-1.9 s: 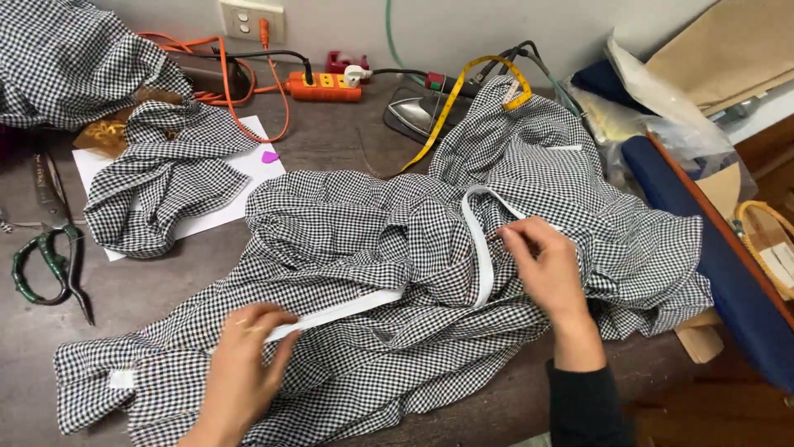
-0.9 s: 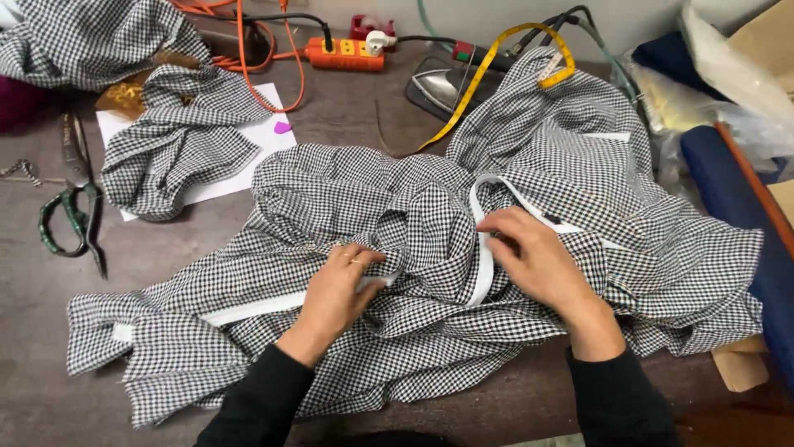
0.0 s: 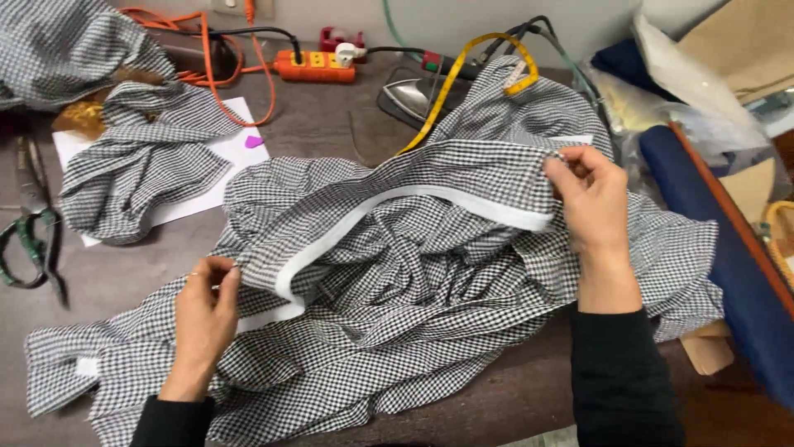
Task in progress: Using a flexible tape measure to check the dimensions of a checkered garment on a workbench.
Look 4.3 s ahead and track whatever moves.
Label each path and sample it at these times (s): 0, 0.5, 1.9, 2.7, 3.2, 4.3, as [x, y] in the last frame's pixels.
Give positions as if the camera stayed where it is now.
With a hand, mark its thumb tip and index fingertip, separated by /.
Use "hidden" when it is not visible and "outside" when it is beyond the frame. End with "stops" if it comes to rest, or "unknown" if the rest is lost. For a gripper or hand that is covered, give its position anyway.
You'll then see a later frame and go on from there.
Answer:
large black-and-white checkered garment with white zipper: [416, 255] [417, 252] [534, 235] [518, 240] [595, 235] [630, 237]
left hand: [235, 271]/[233, 267] [276, 264]/[266, 248] [504, 297]/[510, 300] [525, 241]/[525, 233] [768, 270]/[730, 243] outside
right hand: [545, 165]/[549, 160] [474, 255]/[459, 233] [729, 245]/[724, 234] [766, 286]/[766, 277] [786, 355]/[785, 344] outside

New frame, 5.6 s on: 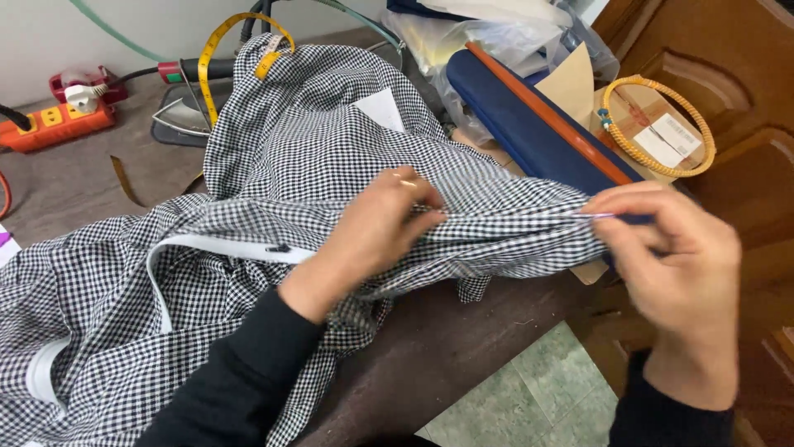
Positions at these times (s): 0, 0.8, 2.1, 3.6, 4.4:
large black-and-white checkered garment with white zipper: [254, 248] [254, 251] [246, 273] [249, 248] [219, 275]
left hand: [446, 221]/[441, 214] [405, 233]/[394, 224] [383, 307]/[368, 308] [266, 298]/[243, 301] [281, 281]/[279, 280]
right hand: [595, 214]/[594, 214] [655, 191]/[656, 186] [630, 90]/[630, 89] [620, 138]/[618, 136] [530, 153]/[530, 134]

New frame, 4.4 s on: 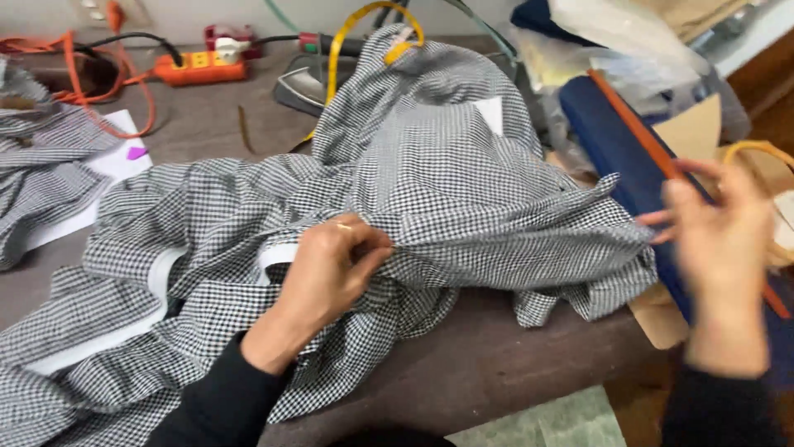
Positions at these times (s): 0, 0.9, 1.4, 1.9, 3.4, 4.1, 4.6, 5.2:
large black-and-white checkered garment with white zipper: [341, 230] [304, 247] [309, 247] [305, 247] [293, 251] [293, 253] [294, 256] [303, 257]
left hand: [391, 251]/[390, 249] [341, 283]/[330, 283] [328, 331]/[323, 324] [264, 283]/[261, 279] [223, 352]/[209, 356] [240, 356]/[216, 362] [243, 355]/[215, 361] [249, 357]/[240, 350]
right hand: [657, 193]/[663, 174] [456, 209]/[450, 203] [494, 183]/[492, 182] [499, 205]/[497, 204] [508, 243]/[504, 239] [517, 243]/[512, 238] stops

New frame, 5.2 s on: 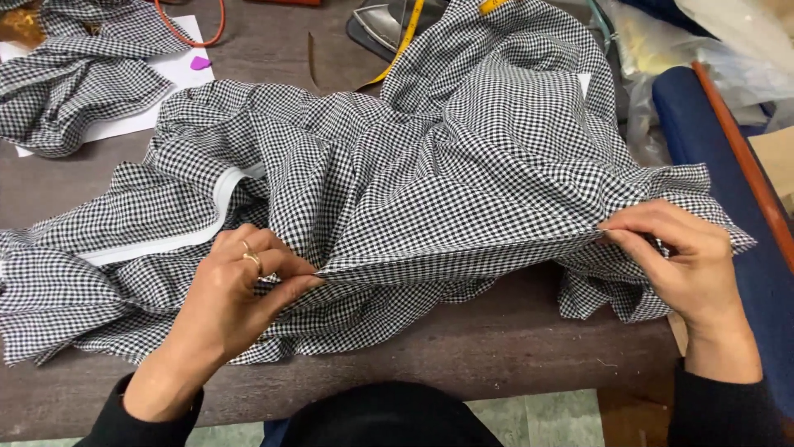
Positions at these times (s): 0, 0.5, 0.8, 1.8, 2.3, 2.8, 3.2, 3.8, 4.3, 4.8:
large black-and-white checkered garment with white zipper: [385, 199] [361, 201] [342, 197] [334, 198] [303, 181] [326, 181] [340, 182] [315, 177] [333, 194] [246, 194]
left hand: [317, 288]/[309, 280] [312, 277]/[303, 274] [300, 276]/[290, 273] [284, 147]/[289, 132] [214, 303]/[206, 302] [269, 134]/[229, 149] [278, 130]/[276, 125] [188, 219]/[206, 197] [268, 297]/[251, 293] outside
right hand: [609, 233]/[606, 228] [592, 217]/[589, 209] [314, 290]/[301, 249] [469, 233]/[469, 221] [492, 210]/[491, 202] [495, 223]/[493, 212] [508, 217]/[504, 207] [526, 208]/[521, 198] [526, 202]/[523, 198] [478, 162]/[472, 156]

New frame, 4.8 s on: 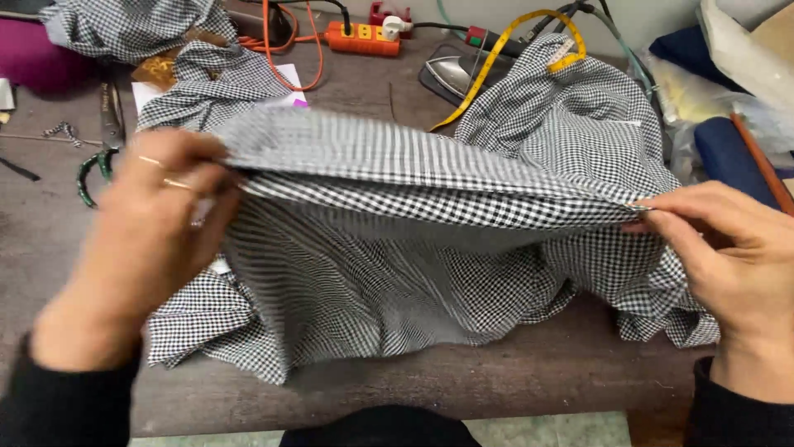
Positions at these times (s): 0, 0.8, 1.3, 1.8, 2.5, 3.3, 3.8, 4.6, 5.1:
large black-and-white checkered garment with white zipper: [471, 223] [418, 223] [412, 228] [389, 231] [405, 222] [402, 228] [412, 231] stops
left hand: [242, 187]/[234, 186] [313, 244]/[310, 199] [335, 218]/[328, 205] [245, 251]/[235, 253] [268, 290]/[265, 279] [250, 319]/[216, 326] [358, 285]/[356, 258] [346, 303]/[341, 278] [308, 250]/[296, 247]
right hand: [641, 205]/[637, 200] [543, 246]/[540, 237] [541, 247]/[538, 238] [525, 259]/[520, 245] [580, 241]/[577, 237] [555, 247]/[554, 239] [556, 252]/[555, 246] [554, 256]/[551, 246] [550, 258]/[545, 244]

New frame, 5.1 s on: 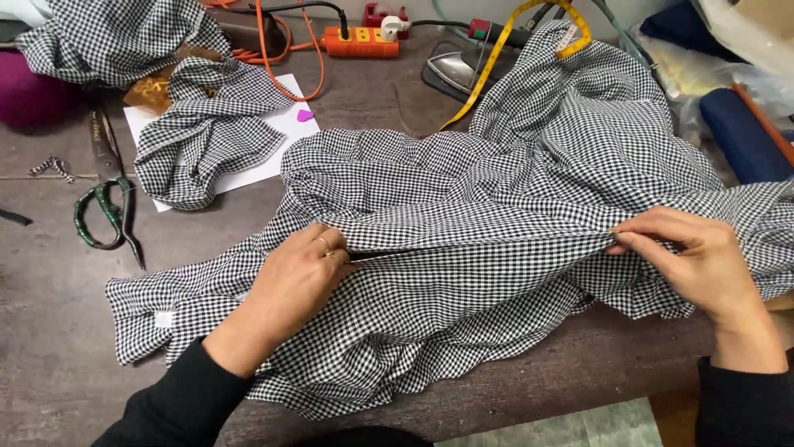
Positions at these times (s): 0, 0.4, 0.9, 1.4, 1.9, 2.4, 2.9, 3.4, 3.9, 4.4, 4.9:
large black-and-white checkered garment with white zipper: [471, 236] [471, 237] [469, 233] [463, 230] [464, 230] [459, 226] [449, 225] [398, 241] [410, 240] [422, 238] [451, 224]
left hand: [357, 267]/[342, 265] [337, 290]/[332, 293] [329, 289]/[335, 283] [336, 296]/[322, 289] [336, 296]/[317, 297] [335, 292]/[325, 279] [349, 286]/[343, 289] [350, 288]/[350, 295] [259, 298]/[256, 294] [345, 341]/[327, 311] [368, 330]/[359, 306]
right hand: [621, 245]/[613, 231] [620, 250]/[612, 236] [621, 242]/[615, 233] [619, 241]/[614, 233] [625, 241]/[621, 233] [630, 235]/[620, 227] [454, 281]/[440, 236] [358, 303]/[346, 286] [447, 251]/[442, 244] [488, 237]/[485, 229] [569, 226]/[568, 217]

